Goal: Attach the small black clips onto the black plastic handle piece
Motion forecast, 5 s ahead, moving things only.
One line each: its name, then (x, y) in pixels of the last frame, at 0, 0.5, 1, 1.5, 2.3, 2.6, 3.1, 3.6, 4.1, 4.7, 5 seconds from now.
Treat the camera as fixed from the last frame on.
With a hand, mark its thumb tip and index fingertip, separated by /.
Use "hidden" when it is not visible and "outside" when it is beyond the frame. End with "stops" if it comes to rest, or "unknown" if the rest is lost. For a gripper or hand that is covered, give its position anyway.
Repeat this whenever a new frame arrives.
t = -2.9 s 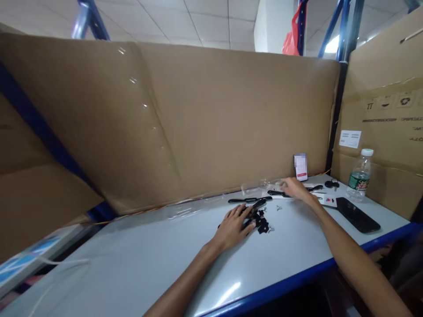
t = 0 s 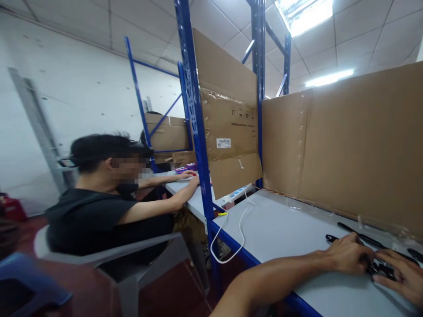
black plastic handle piece: (362, 237) (362, 237) (362, 237) (362, 237) (370, 243) (372, 240) (372, 239) (356, 232) (357, 235) (350, 233) (354, 235)
black plastic handle piece: (357, 250) (340, 240) (350, 248) (364, 248) (357, 249) (358, 249) (365, 250) (365, 250) (368, 249) stops
left hand: (365, 264)/(374, 263) (370, 264)/(370, 259) (370, 270)/(369, 258) (348, 252)/(356, 244) (364, 266)/(372, 270) (363, 261)/(371, 263) (358, 240)/(352, 241) (366, 238)/(355, 244) (366, 241)/(357, 245) (360, 238)/(352, 241) (364, 242)/(355, 244)

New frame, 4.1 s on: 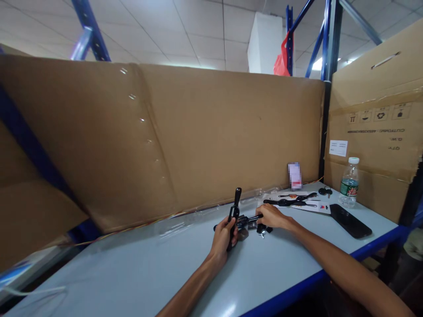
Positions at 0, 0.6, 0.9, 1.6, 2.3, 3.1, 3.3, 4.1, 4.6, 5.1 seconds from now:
small flat metal blade: (252, 225) (252, 225) (252, 225) (249, 225) (249, 221) (242, 218) (243, 216) (251, 217) (244, 220) (240, 213)
right hand: (259, 223)/(256, 219) (270, 216)/(268, 214) (267, 219)/(265, 218) (253, 231)/(251, 220) (248, 227)/(251, 223) (240, 215)/(251, 218) (240, 215)/(250, 217) (250, 215)/(251, 215) (242, 215)/(249, 213) (240, 216)/(246, 218)

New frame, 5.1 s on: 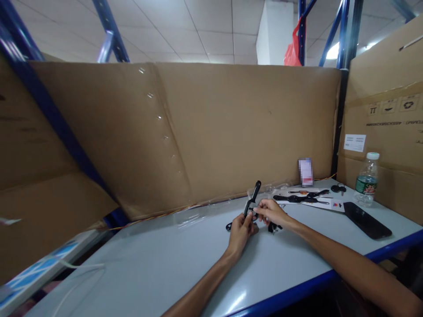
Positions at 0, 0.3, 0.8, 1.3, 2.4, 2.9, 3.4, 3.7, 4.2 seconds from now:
right hand: (251, 210)/(257, 213) (263, 197)/(266, 201) (270, 189)/(277, 195) (285, 212)/(283, 213) (278, 221)/(276, 220) (279, 208)/(275, 209) (276, 207)/(274, 206) (282, 208)/(278, 207) (276, 219)/(272, 211)

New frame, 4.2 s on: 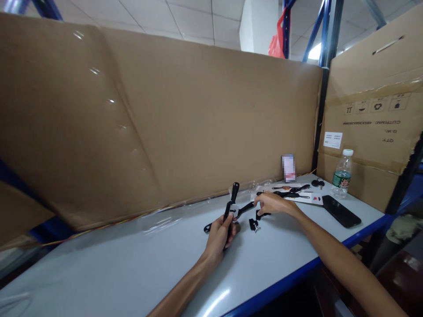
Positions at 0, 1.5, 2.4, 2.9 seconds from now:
small black clip: (258, 214) (234, 213) (223, 213) (226, 211)
right hand: (259, 216)/(255, 208) (241, 208)/(244, 204) (233, 210)/(242, 211) (234, 207)/(240, 210)

